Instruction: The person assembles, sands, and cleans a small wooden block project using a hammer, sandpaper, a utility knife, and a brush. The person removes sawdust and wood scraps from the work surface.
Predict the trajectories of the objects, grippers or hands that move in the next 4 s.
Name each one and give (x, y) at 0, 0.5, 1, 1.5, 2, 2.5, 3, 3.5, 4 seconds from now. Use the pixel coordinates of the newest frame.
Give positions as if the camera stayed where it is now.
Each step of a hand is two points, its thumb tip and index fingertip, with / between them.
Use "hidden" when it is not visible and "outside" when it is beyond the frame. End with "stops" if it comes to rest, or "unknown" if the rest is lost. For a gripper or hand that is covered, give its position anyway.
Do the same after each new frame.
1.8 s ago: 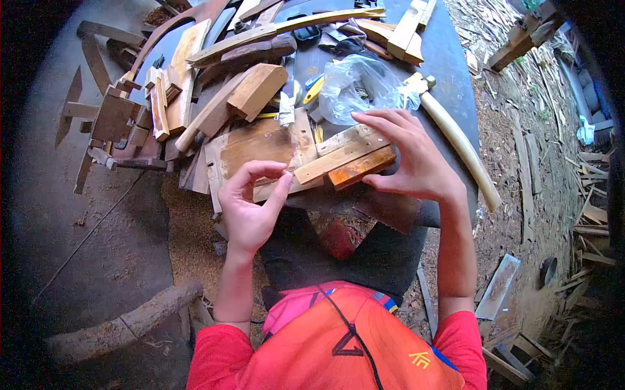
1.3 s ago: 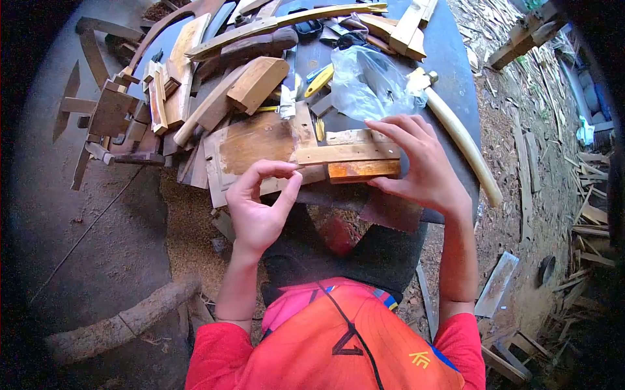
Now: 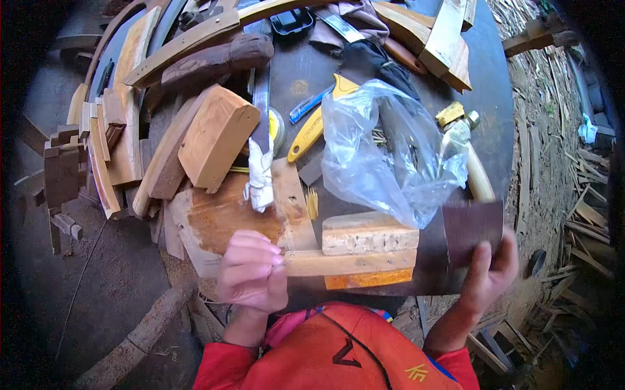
wooden block assembly: (365, 255) (365, 255) (365, 255) (365, 255) (381, 247) (381, 246) (375, 245) (372, 236) (372, 235)
piece of sandpaper: (473, 232) (395, 153) stops
claw hammer with wooden handle: (474, 168) (474, 168) (470, 166) (521, 269) (475, 275) (464, 273) (451, 270) (443, 268) (435, 265)
left hand: (285, 270)/(262, 267) (316, 275)/(307, 281) (328, 296)/(325, 302) (348, 298)/(349, 304) (390, 287)/(399, 292) (392, 284)/(401, 289) (384, 291)/(396, 296) (377, 281)/(396, 286) (378, 279)/(396, 285)
right hand: (478, 247)/(485, 226) (465, 262)/(494, 239) (480, 233)/(497, 215) (485, 332)/(498, 277) (438, 340)/(444, 313) (432, 336)/(439, 307) (428, 330)/(434, 296) (425, 328)/(434, 291) (421, 327)/(430, 291)

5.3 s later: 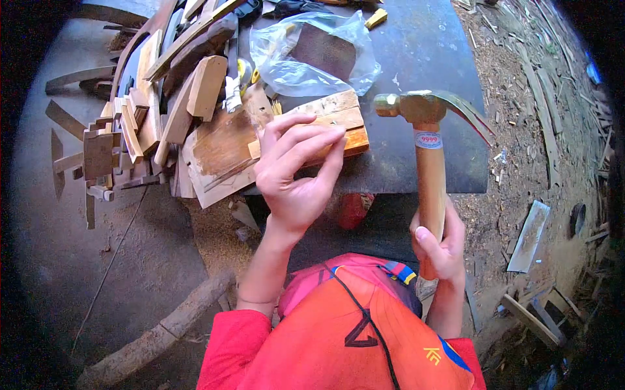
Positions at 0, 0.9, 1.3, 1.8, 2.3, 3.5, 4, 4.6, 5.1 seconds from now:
wooden block assembly: (327, 117) (317, 130) (315, 129) (317, 129) (318, 128) (322, 130) (321, 130) stops
claw hammer with wooden handle: (431, 175) (435, 194) (420, 209) (437, 208) (478, 228) (435, 195) (442, 211) (578, 312) (531, 222)
left hand: (338, 140)/(339, 130) (337, 142)/(310, 102) (336, 143)/(307, 103) (335, 143)/(307, 108) (334, 145)/(309, 107) (311, 144)/(301, 108) (313, 144)/(302, 109) (311, 142)/(301, 113) (310, 143)/(300, 115)
right hand: (416, 229)/(418, 191) (420, 282)/(429, 220) (409, 291)/(429, 226) (410, 307)/(438, 231) (416, 317)/(442, 242) (418, 281)/(437, 215) (420, 307)/(442, 251) (437, 372)/(482, 288) (451, 326)/(481, 253)

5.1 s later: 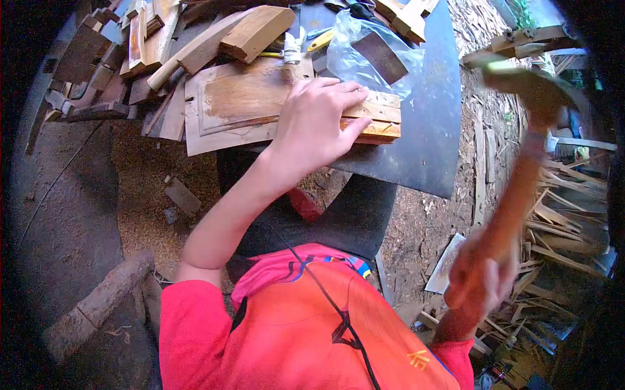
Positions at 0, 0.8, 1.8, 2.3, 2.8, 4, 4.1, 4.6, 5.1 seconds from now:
claw hammer with wooden handle: (516, 190) (559, 221) (441, 186) (480, 186) (558, 259) (534, 215) (545, 255) (440, 189) (449, 195)
right hand: (480, 254)/(481, 215) (488, 274)/(498, 245) (448, 236)/(441, 219) (468, 255)/(472, 218) (531, 306)/(527, 248) (483, 292)/(472, 268) (485, 286)/(474, 272) (424, 237)/(432, 208) (437, 251)/(445, 216)

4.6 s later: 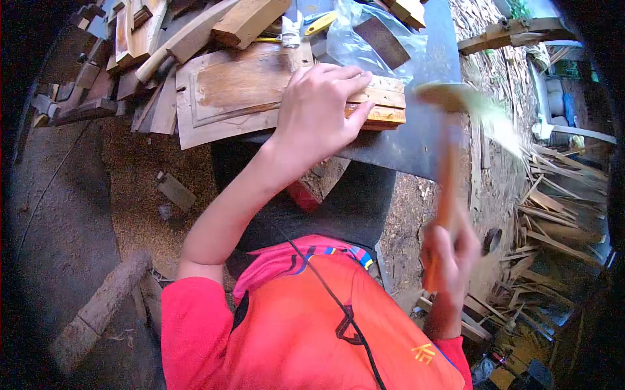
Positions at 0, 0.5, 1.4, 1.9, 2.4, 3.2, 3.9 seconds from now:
wooden block assembly: (379, 100) (380, 100) (380, 101) (380, 100) (378, 100) (377, 100) (364, 100)
claw hammer with wooden handle: (447, 177) (457, 183) (548, 215) (531, 211) (440, 175) (451, 181) (481, 166)
left hand: (368, 103)/(366, 77) (367, 103)/(366, 78) (368, 104)/(366, 80) (368, 104)/(366, 78) (368, 102)/(365, 79) (369, 106)/(367, 78) (322, 128)/(304, 62)
right hand: (433, 227)/(439, 196) (447, 241)/(452, 204) (491, 283)/(485, 237) (466, 248)/(467, 217) (439, 226)/(436, 209) (446, 225)/(436, 201) (473, 182)/(468, 172)

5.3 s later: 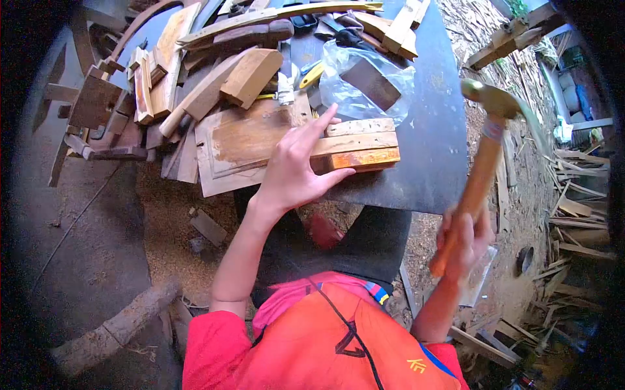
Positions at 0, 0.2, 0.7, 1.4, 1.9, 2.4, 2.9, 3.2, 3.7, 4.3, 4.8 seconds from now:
wooden block assembly: (355, 145) (356, 146) (361, 153) (357, 153) (360, 159) (364, 160) (353, 160) (344, 129) (317, 191) (361, 158) (365, 152)
claw hammer with wooden handle: (480, 171) (454, 158) (448, 155) (448, 153) (440, 153) (437, 149) stops
left hand: (348, 172)/(336, 104) (347, 175)/(335, 104) (362, 188)/(338, 121) (354, 187)/(321, 118) (358, 191)/(310, 118) (378, 186)/(337, 109) (375, 188)/(335, 123) (344, 107)/(311, 66) (316, 235)/(265, 155) (257, 221)/(240, 187) (278, 176)/(275, 158)
right hand: (465, 212)/(462, 191) (447, 180)/(455, 157) (437, 183)/(448, 157) (437, 181)/(447, 156) (436, 180)/(446, 153) (430, 184)/(450, 157) (383, 206)/(390, 155) (436, 185)/(465, 118) (342, 235)/(341, 142) (391, 183)/(392, 122) (425, 194)/(442, 156)

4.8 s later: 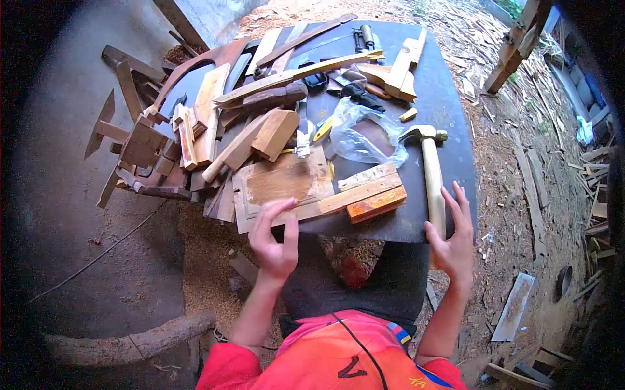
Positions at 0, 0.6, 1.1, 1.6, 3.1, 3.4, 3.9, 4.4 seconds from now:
wooden block assembly: (369, 192) (369, 192) (369, 192) (369, 192) (356, 199) (353, 205) (353, 205) (362, 192)
piece of sandpaper: (373, 136) (376, 136) (377, 108) (398, 197) (370, 184) (383, 179) (383, 182) (446, 200)
left hand: (294, 214)/(292, 200) (377, 153)/(352, 133) (378, 110)/(364, 102) (380, 213)/(370, 177) (364, 224)/(307, 174) (363, 223)/(311, 173) (364, 226)/(313, 175) (370, 215)/(305, 165)
right hand: (431, 226)/(442, 188) (432, 226)/(440, 195) (432, 225)/(441, 195) (395, 215)/(393, 196) (379, 212)/(367, 189) (381, 207)/(374, 180) (382, 208)/(376, 180) (453, 213)/(454, 197)

